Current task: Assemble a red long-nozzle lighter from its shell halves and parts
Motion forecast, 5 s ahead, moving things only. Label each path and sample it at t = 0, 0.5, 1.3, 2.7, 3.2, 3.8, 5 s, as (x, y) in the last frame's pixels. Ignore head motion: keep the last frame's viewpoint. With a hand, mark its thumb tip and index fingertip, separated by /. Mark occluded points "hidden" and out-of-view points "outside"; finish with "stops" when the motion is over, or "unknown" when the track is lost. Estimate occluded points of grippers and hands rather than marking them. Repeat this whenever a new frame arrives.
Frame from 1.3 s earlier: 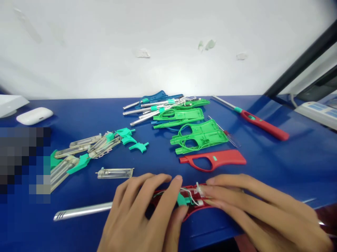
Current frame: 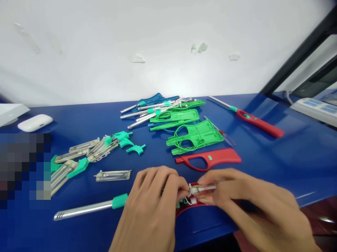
open red lighter shell with metal nozzle and green trigger: (182, 203) (182, 203) (187, 201) (189, 200) (198, 193) (201, 192) (181, 201)
clear plastic gas tank with white valve: (204, 189) (204, 187) (216, 185) hidden (226, 177) (233, 178) (232, 180)
left hand: (169, 185)/(184, 198) (173, 189)/(186, 192) (175, 188)/(188, 193) (174, 190)/(187, 196) (180, 187)/(187, 194) (183, 179)/(186, 194) (163, 178)/(177, 170)
right hand: (211, 189)/(210, 204) (207, 186)/(209, 201) (208, 193)/(208, 190) unknown

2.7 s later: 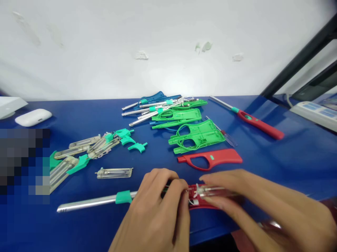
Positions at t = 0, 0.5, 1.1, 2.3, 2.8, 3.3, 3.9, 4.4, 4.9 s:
open red lighter shell with metal nozzle and green trigger: (192, 199) (201, 192) (204, 191) (184, 199) (172, 201) (174, 203) (177, 204) (176, 201) (176, 201)
clear plastic gas tank with white valve: hidden (229, 176) (236, 178) (235, 180) (230, 187) (212, 195) (205, 197) stops
left hand: (177, 189)/(189, 195) (183, 186)/(189, 193) (187, 178)/(188, 193) (167, 176)/(180, 169) (140, 202)/(139, 185) (127, 203)/(148, 199) (121, 209)/(152, 196) (119, 204)/(153, 198) (121, 210)/(149, 190)

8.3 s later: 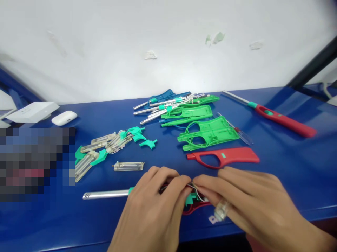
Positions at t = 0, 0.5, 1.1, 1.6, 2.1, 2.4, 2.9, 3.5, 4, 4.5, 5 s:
clear plastic gas tank with white valve: (221, 210) (227, 165) (228, 185) (225, 185) (218, 185) (221, 185) (214, 185) (213, 187) (212, 187) stops
left hand: (178, 184)/(191, 186) (178, 181)/(190, 187) (178, 184)/(190, 186) (181, 183)/(192, 188) (181, 182)/(192, 185) (183, 183)/(193, 187) (181, 186)/(195, 188) (178, 186)/(195, 188) (174, 190)/(195, 190) stops
right hand: (212, 190)/(197, 185) (224, 175)/(205, 161) (218, 181)/(207, 180) (216, 182)/(205, 179) (216, 186)/(207, 189) (216, 186)/(209, 185) (217, 183)/(209, 187) (220, 184)/(211, 189) (218, 185)/(207, 191) stops

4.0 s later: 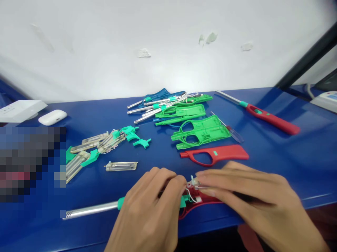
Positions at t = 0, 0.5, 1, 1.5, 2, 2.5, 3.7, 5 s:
left hand: (167, 189)/(187, 188) (171, 189)/(188, 189) (169, 189)/(187, 189) (167, 188)/(187, 184) (164, 189)/(184, 183) (168, 190)/(184, 184) (169, 203)/(175, 191) (167, 198)/(178, 192)
right hand: (209, 182)/(199, 188) (210, 182)/(197, 186) (210, 184)/(197, 187) (209, 182)/(197, 187) (205, 179)/(196, 181) (211, 182)/(201, 186) (213, 187)/(200, 187) (211, 186)/(199, 187)

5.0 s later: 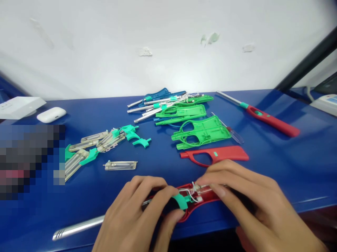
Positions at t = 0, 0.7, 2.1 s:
left hand: (166, 198)/(177, 192) (168, 198)/(176, 194) (173, 202)/(183, 191)
right hand: (211, 187)/(198, 188) (214, 184)/(201, 191) (216, 193)/(195, 190)

